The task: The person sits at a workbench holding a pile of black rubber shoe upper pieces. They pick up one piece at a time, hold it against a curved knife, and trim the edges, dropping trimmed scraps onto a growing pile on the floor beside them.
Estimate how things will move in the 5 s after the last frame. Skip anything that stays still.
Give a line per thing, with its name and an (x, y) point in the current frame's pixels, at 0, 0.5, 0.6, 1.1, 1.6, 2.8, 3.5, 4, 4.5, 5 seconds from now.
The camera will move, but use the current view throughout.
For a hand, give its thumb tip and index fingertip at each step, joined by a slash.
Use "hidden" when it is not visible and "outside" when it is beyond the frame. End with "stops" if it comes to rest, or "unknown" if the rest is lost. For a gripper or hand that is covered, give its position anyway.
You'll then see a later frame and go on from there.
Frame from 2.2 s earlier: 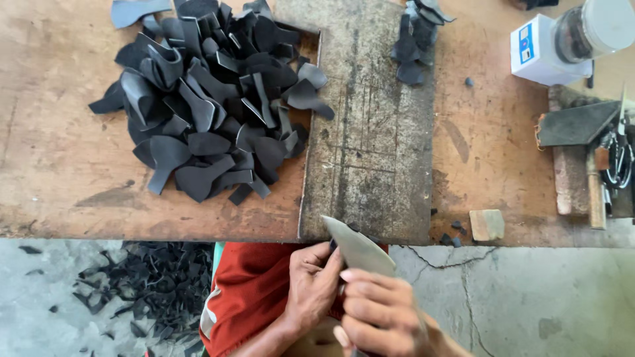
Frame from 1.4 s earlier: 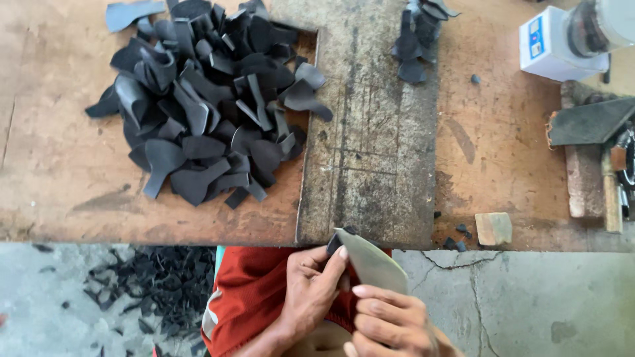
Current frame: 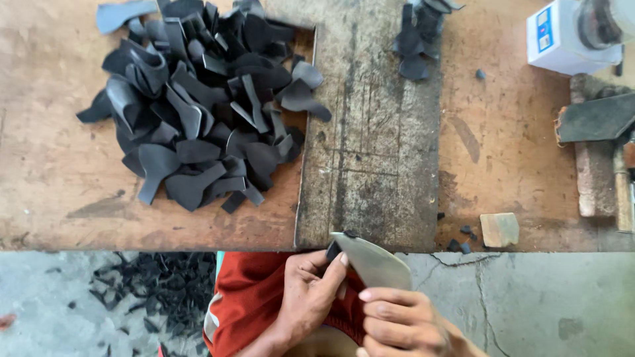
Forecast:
curved knife with red-wrapped handle: (384, 275) (374, 266) (389, 274) (404, 233) (376, 268) (460, 253) (547, 295) (533, 255) (541, 255) (588, 244)
black rubber shoe piece: (335, 249) (331, 250) (337, 245) (347, 249) (334, 246) (393, 56) stops
left hand: (346, 258)/(351, 278) (342, 255)/(349, 275) (344, 257)/(345, 283) (348, 253)/(344, 284) (345, 252)/(351, 276) (368, 186)/(356, 137) (477, 267)/(476, 217) (472, 259)/(468, 216) (480, 259)/(476, 213) (465, 280)/(479, 241)
right hand: (351, 349)/(372, 339) (346, 338)/(366, 331) (358, 347)/(375, 340) (381, 295)/(395, 295) (346, 335)/(363, 334) (439, 287)/(449, 300) (496, 322)/(513, 328) (485, 304)/(510, 300) (501, 290)/(517, 294) (617, 269)/(596, 273)

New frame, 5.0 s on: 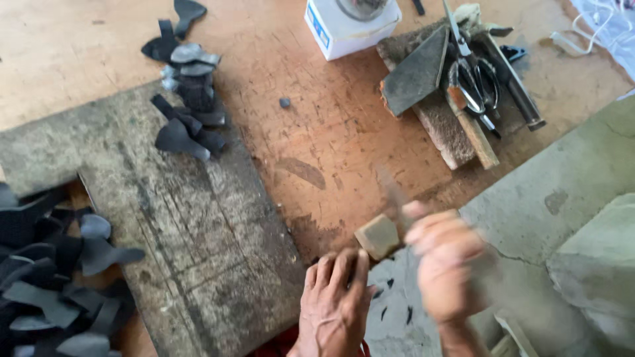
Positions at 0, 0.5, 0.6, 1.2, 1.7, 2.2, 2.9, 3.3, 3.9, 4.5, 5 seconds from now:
curved knife with red-wrapped handle: (422, 233) (438, 296) (436, 294) (425, 281) (446, 277) (406, 260) (440, 265) (427, 277) (411, 197) (299, 234) (358, 234)
black rubber shoe piece: (104, 256) (104, 256) (104, 256) (104, 256) (104, 256) (104, 256) (104, 256) (104, 256) (104, 256) (92, 246) (347, 335)
left hand: (373, 292)/(362, 253) (373, 269)/(352, 228) (371, 272)/(352, 230) (370, 273)/(348, 232) (373, 271)/(350, 232) (370, 270)/(348, 233) (372, 269)/(350, 233) (370, 276)/(346, 234) (283, 281)/(275, 253) (98, 256)/(87, 248) (339, 344)/(346, 339)
right hand: (447, 252)/(441, 256) (495, 267)/(485, 279) (488, 260)/(480, 273) (485, 253)/(475, 266) (434, 325)/(442, 331) (396, 318)/(407, 319) (509, 241)/(494, 250) (488, 254)/(476, 265) (465, 197)/(460, 196) (342, 220)/(344, 199) (474, 231)/(434, 250)

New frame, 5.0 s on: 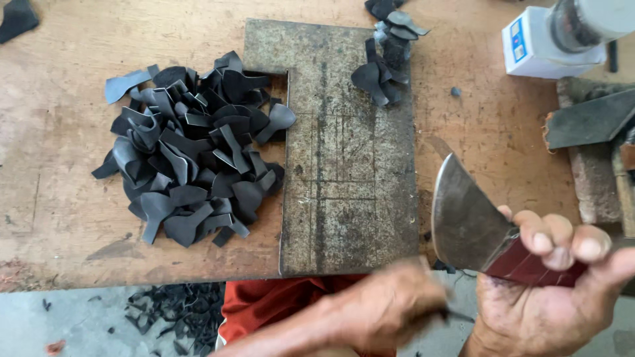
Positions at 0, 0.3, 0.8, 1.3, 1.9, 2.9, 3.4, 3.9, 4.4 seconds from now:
curved knife with red-wrapped handle: (486, 236) (443, 280) (368, 309) (365, 305) (366, 309) (339, 260) (356, 303) (333, 291) (316, 281)
black rubber shoe piece: (442, 315) (352, 288) (324, 272) (323, 271) (326, 275) (331, 270) (324, 274) (325, 275) (331, 254)
left hand: (432, 318)/(440, 318) (357, 291)/(362, 289) (325, 277)/(334, 281) (327, 274)/(337, 277) (325, 270)/(336, 282) (325, 272)/(335, 285) (327, 272)/(337, 281) (328, 275)/(335, 286) (321, 280)/(331, 286)
right hand: outside/(578, 281) (471, 350)/(443, 326) outside outside outside (318, 310)/(330, 311) outside outside/(322, 355) (295, 348)/(311, 344)

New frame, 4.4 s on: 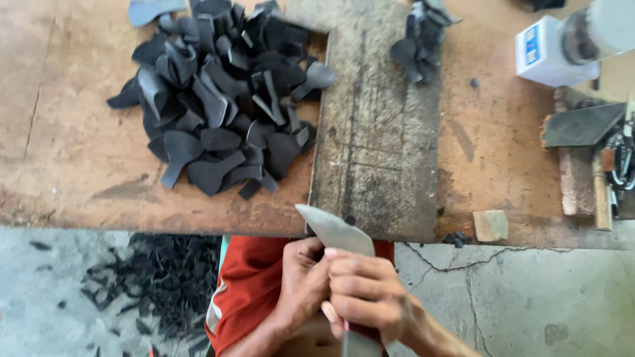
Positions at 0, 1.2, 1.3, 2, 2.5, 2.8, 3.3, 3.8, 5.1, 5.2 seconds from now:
curved knife with red-wrapped handle: (345, 241) (382, 261) (376, 258) (397, 236) (388, 266) (382, 260) (338, 232) (372, 252) (359, 238) (352, 230)
black rubber shoe piece: (348, 222) (344, 241) (344, 239) (352, 249) (348, 241) (348, 244) (349, 223) (351, 222) (353, 218) (352, 214)
left hand: (338, 246)/(347, 253) (348, 242)/(354, 253) (348, 243)/(350, 257) (351, 253)/(356, 269) (350, 241)/(360, 247) (350, 246)/(355, 253) (324, 257)/(334, 257) (349, 249)/(357, 255) (347, 254)/(356, 260) (349, 263)/(355, 260)
right hand: (322, 303)/(339, 299) (356, 315)/(368, 317) (351, 313)/(363, 315) (369, 296)/(378, 300) (352, 322)/(370, 325) (356, 315)/(366, 319) (313, 299)/(321, 292) (345, 309)/(358, 310) (338, 304)/(350, 298) (325, 305)/(338, 289)

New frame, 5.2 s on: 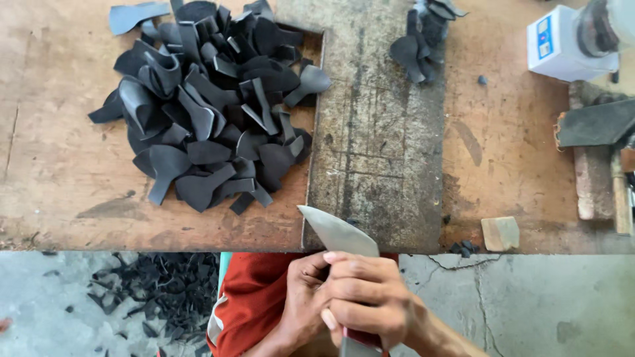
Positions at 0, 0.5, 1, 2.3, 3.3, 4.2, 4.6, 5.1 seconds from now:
curved knife with red-wrapped handle: (350, 243) (427, 237) (391, 248) (383, 276) (381, 276) (371, 267) (350, 232) (393, 277)
black rubber shoe piece: (352, 222) (351, 260) (340, 267) (325, 246) (327, 248) (323, 255) (318, 257) (327, 247)
left hand: (349, 275)/(356, 271) (348, 258)/(358, 269) (342, 275)/(345, 269) (339, 246)/(350, 265) (343, 251)/(347, 276) (341, 257)/(350, 273) (334, 258)/(346, 270) (343, 249)/(350, 274)
right hand: (323, 324)/(336, 307) (409, 279)/(411, 283) (350, 310)/(369, 302) (347, 335)/(360, 340) (351, 338)/(368, 342) (349, 332)/(359, 335) (327, 296)/(340, 293) (364, 344)/(384, 341)

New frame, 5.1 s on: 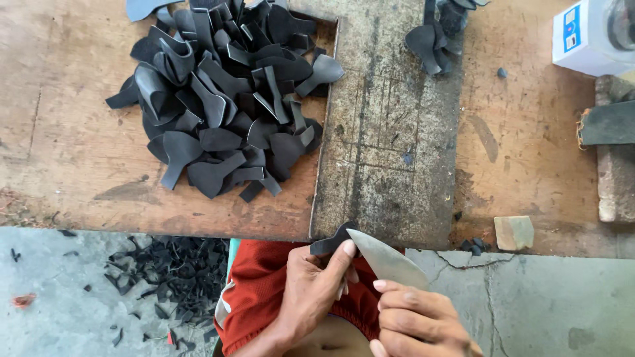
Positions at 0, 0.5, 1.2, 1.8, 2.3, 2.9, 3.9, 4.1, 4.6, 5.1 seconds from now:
curved knife with red-wrapped handle: (400, 271) (386, 256) (394, 272) (399, 271) (366, 248) (373, 248) (399, 272) (389, 264) (370, 221) (423, 262)
black rubber shoe piece: (334, 239) (349, 220) (345, 241) (356, 237) (365, 230) hidden (356, 245) (351, 249) (355, 247) (358, 245)
left hand: (351, 242)/(357, 266) (349, 252)/(353, 274) (357, 248)/(360, 272) (365, 246)/(376, 262) (363, 266)/(370, 268) (360, 257)/(367, 266) (365, 254)/(371, 273) (364, 255)/(373, 269) (360, 272)/(366, 266) (363, 249)/(367, 272)
right hand: (368, 336)/(389, 334) (345, 319)/(361, 318) (360, 326)/(372, 331) (368, 328)/(379, 332) (335, 324)/(349, 313) (342, 319)/(357, 307) (367, 332)/(382, 336) (359, 324)/(373, 328) (339, 304)/(350, 292) (397, 310)/(402, 314)

